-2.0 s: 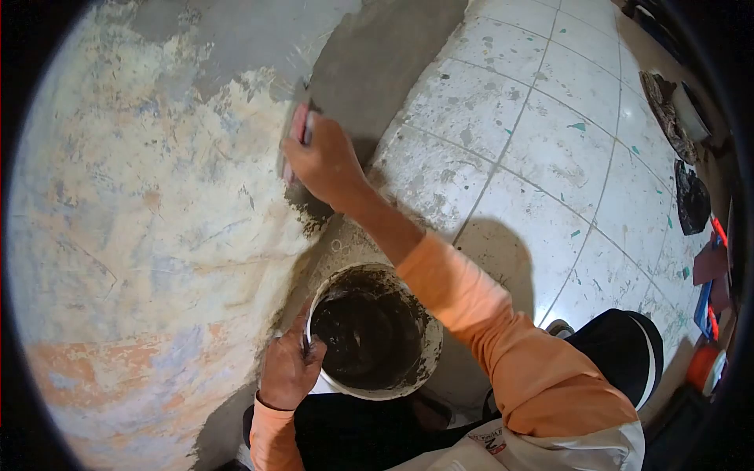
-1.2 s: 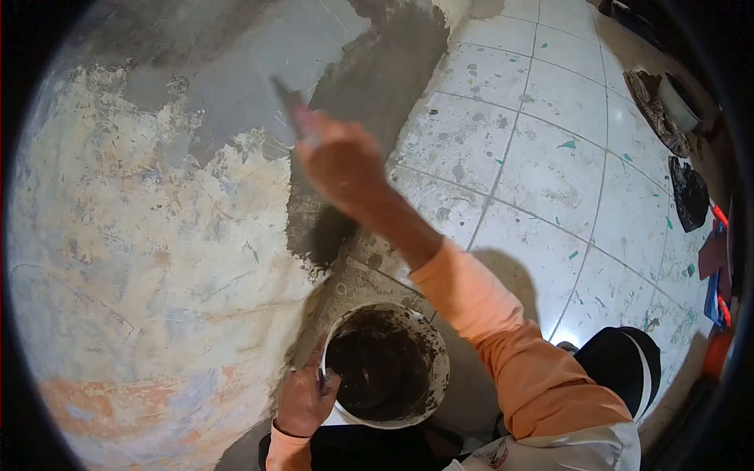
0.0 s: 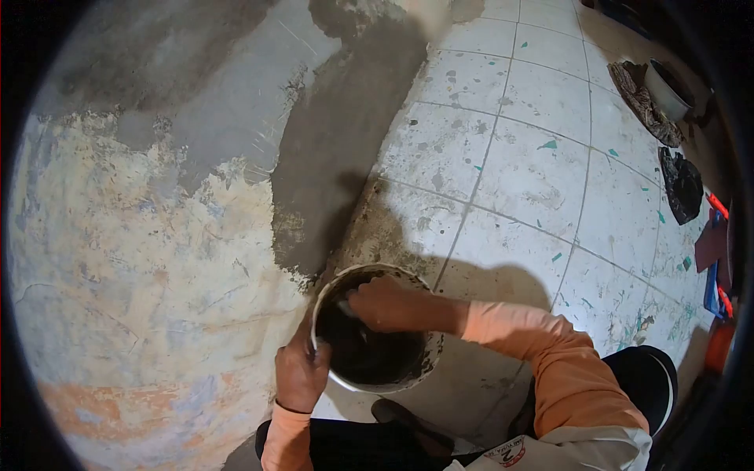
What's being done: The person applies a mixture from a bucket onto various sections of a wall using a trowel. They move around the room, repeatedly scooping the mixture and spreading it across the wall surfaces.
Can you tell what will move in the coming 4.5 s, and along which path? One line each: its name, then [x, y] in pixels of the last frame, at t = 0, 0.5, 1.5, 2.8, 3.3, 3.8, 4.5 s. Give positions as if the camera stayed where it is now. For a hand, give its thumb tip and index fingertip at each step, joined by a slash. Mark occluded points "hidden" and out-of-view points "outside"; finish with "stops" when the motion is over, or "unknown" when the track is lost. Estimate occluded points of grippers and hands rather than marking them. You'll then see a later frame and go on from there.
white bucket of cement mixture: [377, 337] [400, 341] [368, 320] [359, 316] [360, 316] [360, 317] [380, 325]
trowel with red handle: [345, 309] [373, 312] [384, 84] [371, 58] [287, 128] [300, 103] [393, 293]
left hand: [322, 347]/[312, 311] [359, 339]/[349, 300] [314, 334]/[301, 302] [301, 333]/[294, 304] [304, 330]/[297, 301] [305, 330]/[297, 302] [341, 328]/[327, 301]
right hand: [367, 321]/[369, 315] [381, 314]/[379, 309] [394, 81]/[394, 73] [375, 66]/[377, 53] [316, 154]/[303, 135] [319, 134]/[312, 115] [406, 292]/[386, 282]

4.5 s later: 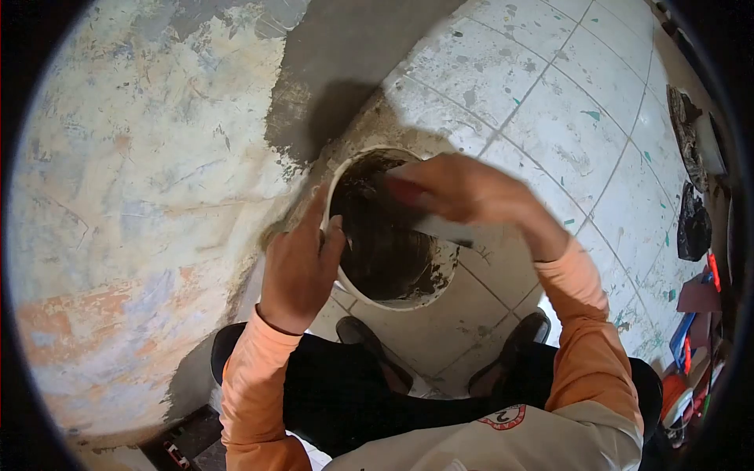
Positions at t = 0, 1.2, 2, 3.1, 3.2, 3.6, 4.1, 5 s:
white bucket of cement mixture: [389, 233] [370, 227] [349, 245] [363, 240] [361, 240] [359, 247] [352, 253] [363, 260]
trowel with red handle: [406, 198] [428, 112] outside outside outside outside outside outside
left hand: [339, 227]/[326, 188] [300, 228]/[290, 193] [281, 256]/[267, 218] [297, 245]/[283, 201] [295, 246]/[281, 202] [296, 253]/[282, 208] [292, 261]/[275, 220] [312, 265]/[295, 218]
right hand: [423, 200]/[401, 182] [449, 115]/[433, 99] outside outside outside outside outside outside

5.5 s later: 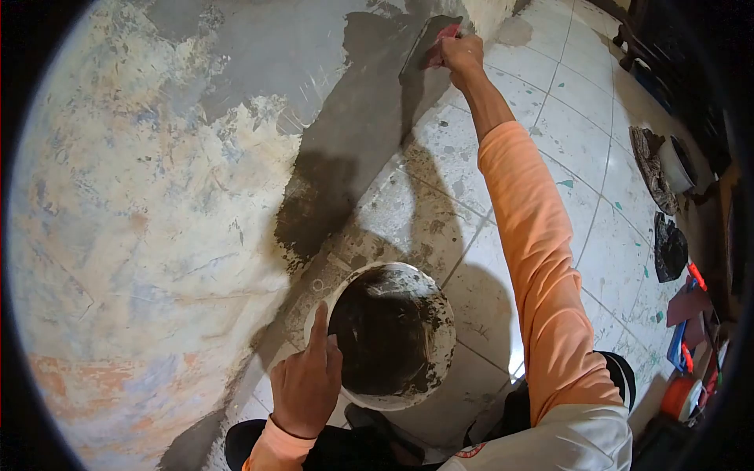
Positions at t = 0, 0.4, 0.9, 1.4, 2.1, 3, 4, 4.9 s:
white bucket of cement mixture: [389, 336] [385, 328] [392, 321] [400, 323] [393, 323] [392, 331] [378, 328] [355, 338]
trowel with red handle: [434, 47] [383, 28] [441, 31] [371, 70] [364, 88] [376, 110] [380, 119] [377, 164]
left hand: [336, 347]/[321, 306] [327, 340]/[313, 299] [331, 333]/[320, 291] [343, 335]/[331, 291] [334, 335]/[321, 293] [331, 345]/[318, 300] [314, 342]/[301, 299] [292, 362]/[282, 337]
right hand: [439, 46]/[434, 45] [387, 49]/[395, 41] [441, 41]/[448, 30] [386, 90]/[384, 71] [374, 110]/[372, 94] [392, 130]/[387, 121] [380, 134]/[382, 120] [387, 172]/[381, 157]

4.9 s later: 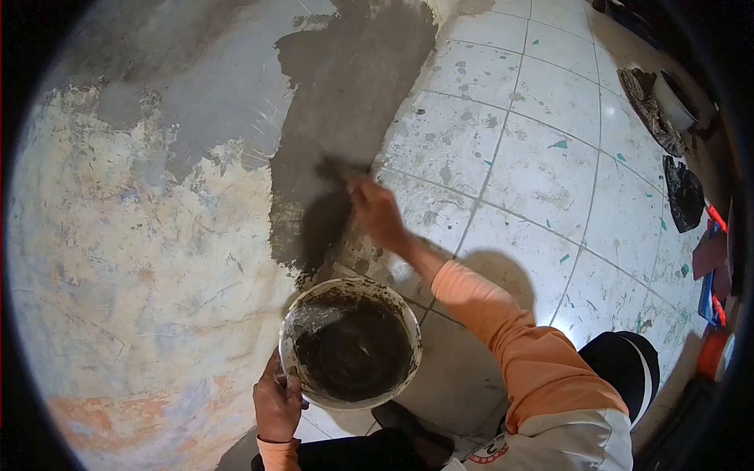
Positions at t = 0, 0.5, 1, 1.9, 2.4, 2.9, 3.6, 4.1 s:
white bucket of cement mixture: [351, 343] [337, 355] [338, 358] [344, 360] stops
trowel with red handle: [345, 174] [353, 89] [378, 181] [371, 163] [334, 175] [378, 207] [334, 213] [328, 190]
left hand: [295, 371]/[286, 350] [283, 382]/[275, 363] [284, 382]/[273, 360] [290, 390]/[277, 365] [294, 391]/[278, 362] [294, 394]/[274, 363] [291, 388]/[274, 362] [288, 386]/[276, 360]
right hand: [356, 180]/[349, 166] [362, 104]/[358, 93] [382, 189]/[380, 183] [373, 158]/[370, 160] [331, 192]/[331, 190] [380, 208]/[378, 201] [338, 221]/[336, 225] [320, 203]/[321, 203]

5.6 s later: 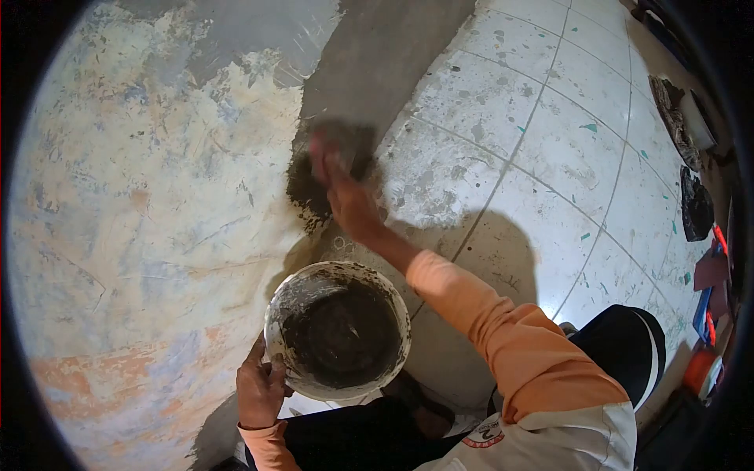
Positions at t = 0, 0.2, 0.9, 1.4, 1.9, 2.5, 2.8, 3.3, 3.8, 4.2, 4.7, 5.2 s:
white bucket of cement mixture: [337, 331] [332, 331] [323, 334] [321, 335] [325, 337] [326, 335] [326, 338] [331, 335] [334, 338] [331, 342] stops
trowel with red handle: [320, 155] [335, 176] [393, 103] [381, 157] [368, 200] [352, 178] [370, 159] [364, 175] [363, 144] [356, 111] [369, 202] [327, 187]
left hand: [281, 357]/[271, 335] [275, 361]/[268, 336] [269, 363]/[260, 336] [267, 359]/[261, 339] [269, 360]/[263, 339] [272, 362]/[264, 336] [274, 365]/[266, 341] [277, 364]/[266, 336] [279, 367]/[265, 341] [274, 371]/[262, 346] [277, 374]/[267, 348] [281, 373]/[267, 345]
right hand: [333, 189]/[334, 154] [360, 209]/[354, 176] [398, 139]/[399, 115] [382, 189]/[382, 164] [367, 202]/[365, 205] [355, 185]/[355, 198] [368, 156]/[365, 163] [367, 170]/[365, 187] [355, 146]/[357, 156] [354, 148]/[356, 124] [369, 216]/[365, 217] [325, 194]/[327, 203]

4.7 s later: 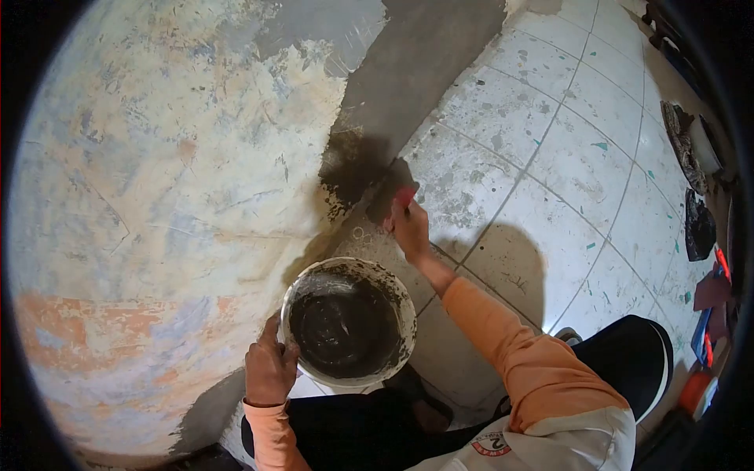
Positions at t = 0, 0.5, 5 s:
trowel with red handle: [394, 194] [357, 173] hidden
right hand: [392, 207]/[388, 208] [354, 180]/[355, 189] unknown

